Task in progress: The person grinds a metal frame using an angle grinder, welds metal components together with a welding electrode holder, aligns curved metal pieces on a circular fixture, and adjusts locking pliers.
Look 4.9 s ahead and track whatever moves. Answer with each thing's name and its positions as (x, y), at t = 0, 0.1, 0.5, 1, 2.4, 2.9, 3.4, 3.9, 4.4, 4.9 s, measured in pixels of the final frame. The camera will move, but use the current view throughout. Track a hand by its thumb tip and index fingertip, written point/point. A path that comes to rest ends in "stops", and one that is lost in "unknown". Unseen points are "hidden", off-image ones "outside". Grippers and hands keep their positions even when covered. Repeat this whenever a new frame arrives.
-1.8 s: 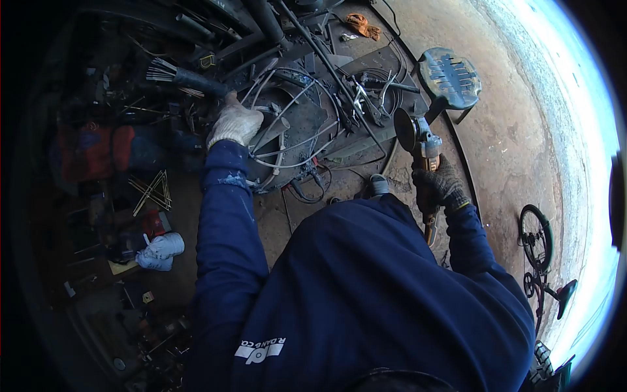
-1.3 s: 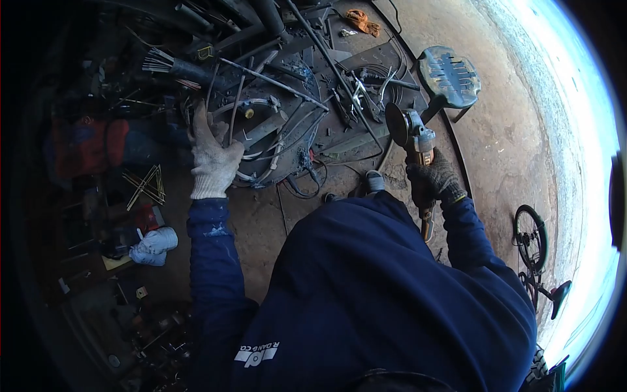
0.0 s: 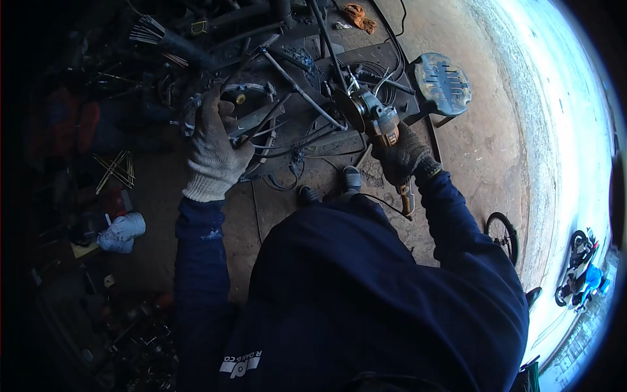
orange angle grinder: (386, 130) (386, 130) (384, 130) (384, 127) (404, 137) (413, 141) (416, 145) (413, 144) (404, 147) (395, 136)
curved welded metal rod frame: (277, 110) (277, 109) (277, 109) (276, 111) (299, 135) (272, 97) (260, 85) (261, 84) (280, 84) (286, 75)
left hand: (246, 142)/(219, 89) (245, 142)/(220, 89) (246, 140)/(221, 87) (249, 139)/(222, 86) (271, 170)/(257, 129) (247, 133)/(213, 83) (217, 102)/(210, 75) (253, 105)/(215, 66) (255, 95)/(234, 55) (256, 92)/(242, 42)
right hand: (373, 147)/(377, 130) (372, 147)/(377, 129) (371, 143)/(376, 126) (367, 143)/(371, 127) (385, 158)/(388, 138) (393, 160)/(397, 144) (397, 162)/(401, 146) (395, 162)/(398, 146) (387, 166)/(389, 147) (381, 157)/(380, 139)

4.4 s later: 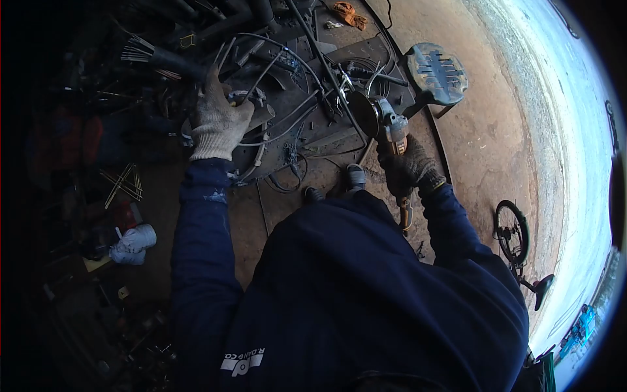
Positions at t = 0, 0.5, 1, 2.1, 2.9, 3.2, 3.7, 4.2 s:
orange angle grinder: (397, 138) (387, 128) (391, 132) (384, 133) (380, 125) stops
curved welded metal rod frame: (265, 88) (267, 79) (269, 69) (259, 95) stops
left hand: (241, 101)/(217, 65) (241, 98)/(222, 52) (242, 82)/(232, 33) (236, 116)/(209, 77) stops
right hand: (381, 159)/(383, 140) (374, 151)/(372, 132) (377, 157)/(376, 136) (372, 154)/(370, 135) (368, 146)/(366, 126) (367, 145)/(364, 123) (366, 143)/(364, 119) (369, 146)/(368, 124)

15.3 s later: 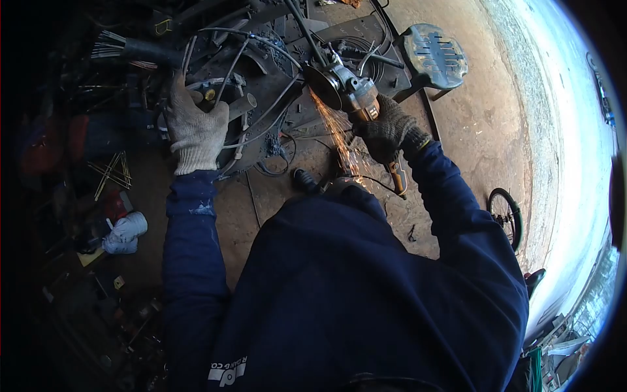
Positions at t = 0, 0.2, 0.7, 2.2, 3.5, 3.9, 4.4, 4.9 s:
orange angle grinder: (364, 104) (362, 102) (376, 113) (364, 111) (367, 115) (362, 113) (365, 116) (394, 122)
curved welded metal rod frame: (238, 82) (238, 83) (228, 92) (229, 101) (229, 99) (229, 99) (229, 100) (189, 127)
left hand: (218, 106)/(182, 72) (219, 107)/(183, 74) (234, 118)/(178, 86) (228, 136)/(185, 101) (223, 135)/(182, 100) (222, 134)/(181, 98) (220, 136)/(178, 99) (193, 150)/(127, 138)
right hand: (354, 128)/(354, 105) (353, 127)/(353, 100) (365, 138)/(366, 115) (357, 136)/(358, 103) (359, 140)/(361, 107) (355, 139)/(359, 106) (357, 142)/(365, 111) (379, 142)/(383, 125)

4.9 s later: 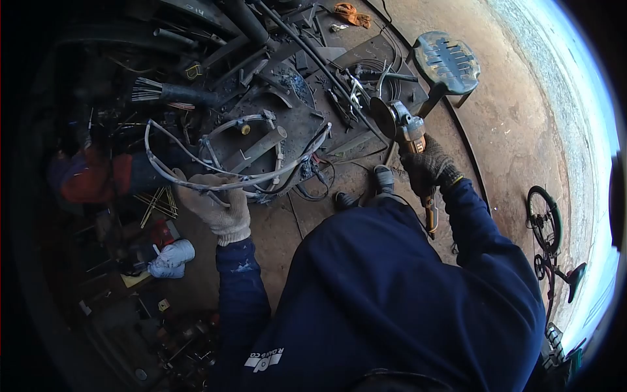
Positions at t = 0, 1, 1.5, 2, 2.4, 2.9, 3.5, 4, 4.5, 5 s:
orange angle grinder: (413, 137) (413, 145) (408, 142) (400, 105) (378, 128) (368, 172) (332, 185) (331, 180) (330, 175) (329, 169)
curved welded metal rod frame: (230, 162) (211, 155) (234, 154) stops
left hand: (235, 180)/(178, 172) (205, 168)/(158, 169) (207, 169)/(194, 166) (361, 204)/(358, 184) (369, 188)/(381, 187) (356, 204)/(366, 207) (348, 232)/(342, 227) (341, 171)/(331, 169) (349, 164)/(338, 165) (288, 221)/(276, 224)
right hand: (402, 159)/(405, 141) (404, 164)/(408, 146) (402, 159)/(404, 145) (393, 115)/(389, 98) (393, 109)/(374, 107) (385, 159)/(371, 147) (371, 197)/(374, 196) (449, 169)/(451, 171) (440, 172)/(443, 170) (436, 171)/(439, 175)

